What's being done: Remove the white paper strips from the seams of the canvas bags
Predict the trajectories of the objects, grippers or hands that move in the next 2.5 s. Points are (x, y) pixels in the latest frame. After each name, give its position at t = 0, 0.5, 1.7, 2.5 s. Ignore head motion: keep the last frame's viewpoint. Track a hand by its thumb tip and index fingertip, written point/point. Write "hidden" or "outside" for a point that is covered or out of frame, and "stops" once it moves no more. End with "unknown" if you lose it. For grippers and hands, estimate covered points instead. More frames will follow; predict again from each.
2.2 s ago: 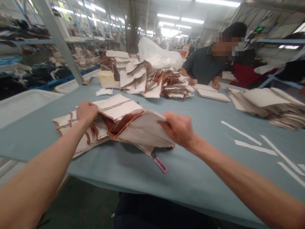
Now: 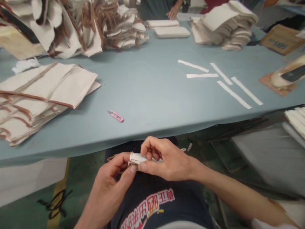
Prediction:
cream canvas bag with brown lining: (137, 160) (142, 167) (139, 147) (139, 152)
left hand: (138, 163)/(141, 166) (140, 163)/(145, 166) (146, 151)/(149, 151) (144, 151)/(147, 157)
right hand: (136, 172)/(144, 159) (135, 176)/(146, 162) (144, 148)/(145, 146) (145, 153)/(145, 152)

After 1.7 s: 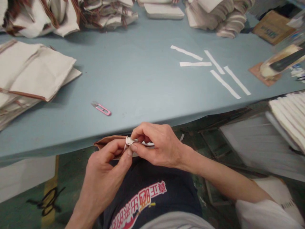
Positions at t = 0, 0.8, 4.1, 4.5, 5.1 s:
cream canvas bag with brown lining: (125, 144) (125, 149) hidden hidden (135, 149)
white paper strip: (187, 53) (187, 53) (145, 86) (153, 102) (152, 99)
left hand: (133, 148)/(137, 148) (130, 148)/(135, 154) unknown
right hand: (130, 145)/(132, 143) (132, 150)/(132, 149) (145, 93)/(144, 95) (162, 90)/(157, 89) (147, 93)/(148, 95)

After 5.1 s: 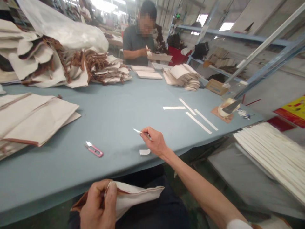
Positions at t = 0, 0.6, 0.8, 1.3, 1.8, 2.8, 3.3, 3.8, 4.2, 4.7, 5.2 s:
cream canvas bag with brown lining: (129, 197) (143, 204) (148, 209) (137, 208) (116, 208) (116, 214) (116, 220) (131, 225) (119, 214) (124, 213) (108, 223)
white paper strip: (144, 139) (138, 184) (145, 189) (145, 180) (129, 175) (127, 187) (130, 194) (134, 202) (112, 184) (122, 172) (122, 200)
left hand: (113, 183)/(112, 189) (133, 180)/(128, 167) (145, 181)/(135, 178) (127, 174)/(123, 188) (95, 176)/(91, 183) (116, 191)/(111, 197) (113, 194)/(113, 203) (127, 192)/(120, 205) (119, 182)/(117, 193) (89, 197)/(118, 184) (98, 220)/outside
right hand: (141, 134)/(141, 136) (150, 181)/(146, 183) (146, 182)/(142, 192) (146, 175)/(146, 183) (149, 163)/(143, 170) (122, 183)/(116, 188) (114, 190)/(125, 197) (121, 208)/(132, 208) (122, 190)/(115, 186) (123, 173)/(121, 179) (122, 194)/(124, 203)

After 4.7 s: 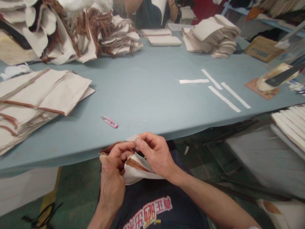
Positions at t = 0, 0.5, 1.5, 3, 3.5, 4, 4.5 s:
cream canvas bag with brown lining: (136, 170) (124, 176) (127, 168) (132, 168) (132, 170) (134, 175) (130, 179)
white paper strip: (133, 140) (135, 163) (138, 159) (138, 157) (140, 169) (149, 180) (148, 180)
left hand: (102, 154)/(131, 149) (115, 172)/(120, 188) (125, 151)/(124, 168) (128, 157)/(130, 158) (128, 163)/(136, 166) (129, 164)/(135, 170) (132, 165)/(136, 171)
right hand: (134, 139)/(132, 145) (135, 158)/(137, 165) (131, 154)/(134, 159) (126, 154)/(135, 154) (123, 167)/(135, 158) (127, 164)/(139, 159) (138, 149)/(138, 145)

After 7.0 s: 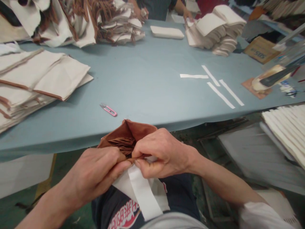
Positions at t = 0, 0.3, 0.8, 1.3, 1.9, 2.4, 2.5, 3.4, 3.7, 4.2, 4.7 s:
cream canvas bag with brown lining: (133, 162) (132, 166) (142, 167) (140, 166) (145, 159) (139, 162) (136, 163) (142, 167) (144, 171) (141, 167) (154, 158)
white paper strip: (144, 193) (142, 195) (146, 202) (142, 184) (145, 177) (146, 193) (145, 197) (162, 203) (153, 194) (153, 186) (182, 143)
left hand: (125, 161)/(118, 170) (126, 159)/(117, 180) (139, 163)/(116, 180) (127, 153)/(115, 170) (132, 146)/(116, 166) (144, 167)/(131, 185) (139, 174)/(127, 194) (162, 187)/(138, 202) (149, 176)/(126, 185) (154, 174)/(124, 171) (133, 148)/(132, 160)
right hand: (142, 158)/(142, 166) (137, 157)/(138, 165) (137, 172)/(142, 171) (128, 158)/(146, 156) (133, 157)/(150, 154) (141, 170)/(153, 174) (140, 182)/(155, 180) (150, 196)/(151, 170) (132, 179)/(145, 171) (132, 167)/(152, 162) (165, 121)/(172, 131)

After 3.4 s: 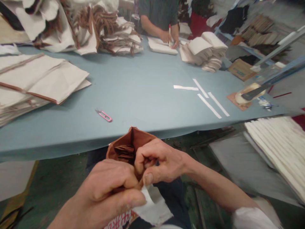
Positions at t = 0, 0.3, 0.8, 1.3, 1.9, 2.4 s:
cream canvas bag with brown lining: (136, 170) (138, 174) (134, 171) (147, 162) (141, 157) (142, 168)
white paper strip: (152, 205) (145, 196) (145, 189) (174, 148) hidden hidden
left hand: (153, 188)/(130, 204) (142, 178)/(120, 188) (147, 177)/(118, 175) (128, 152)/(127, 164) (130, 144)/(128, 154) (139, 138)/(128, 155)
right hand: (142, 197)/(144, 175) (126, 181)/(138, 175) (126, 171)/(145, 167) (159, 128)/(165, 138) (155, 124)/(156, 131) (138, 127)/(136, 133)

